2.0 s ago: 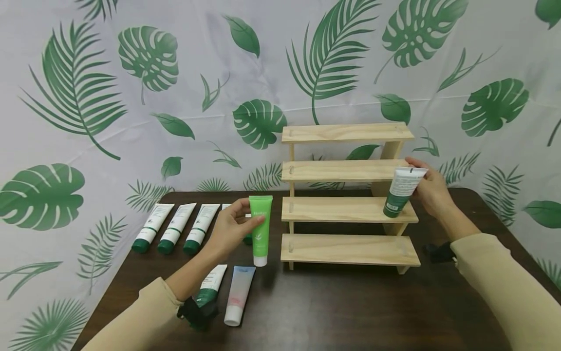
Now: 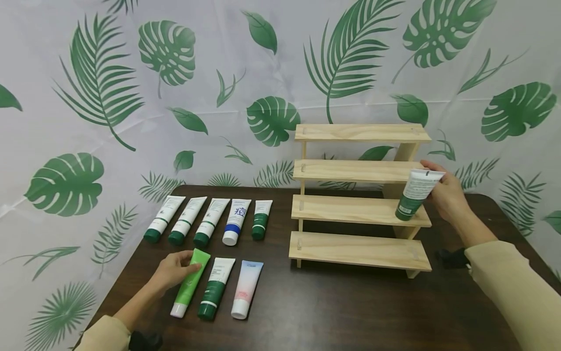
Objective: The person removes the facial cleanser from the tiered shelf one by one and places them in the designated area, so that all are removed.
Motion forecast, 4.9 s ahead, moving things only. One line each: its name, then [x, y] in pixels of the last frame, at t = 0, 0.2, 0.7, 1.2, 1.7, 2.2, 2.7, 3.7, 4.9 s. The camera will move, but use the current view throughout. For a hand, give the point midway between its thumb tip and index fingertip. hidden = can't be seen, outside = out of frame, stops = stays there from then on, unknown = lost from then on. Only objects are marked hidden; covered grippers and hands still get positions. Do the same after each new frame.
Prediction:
left hand: [201, 259] [201, 260] [199, 260] [197, 260] [196, 262] [196, 262] [199, 243] [314, 195] [409, 184]

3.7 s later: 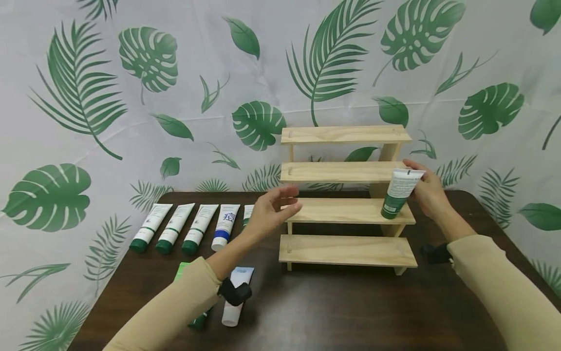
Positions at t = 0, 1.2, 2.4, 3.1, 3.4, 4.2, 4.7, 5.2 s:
white and dark green cleanser tube: [399, 193] [399, 193] [400, 194] [399, 197] [390, 199] [332, 211] [281, 225] [233, 241]
left hand: [301, 197] [391, 183] [404, 182] [402, 184] [392, 186] [333, 194] [284, 206] [237, 219]

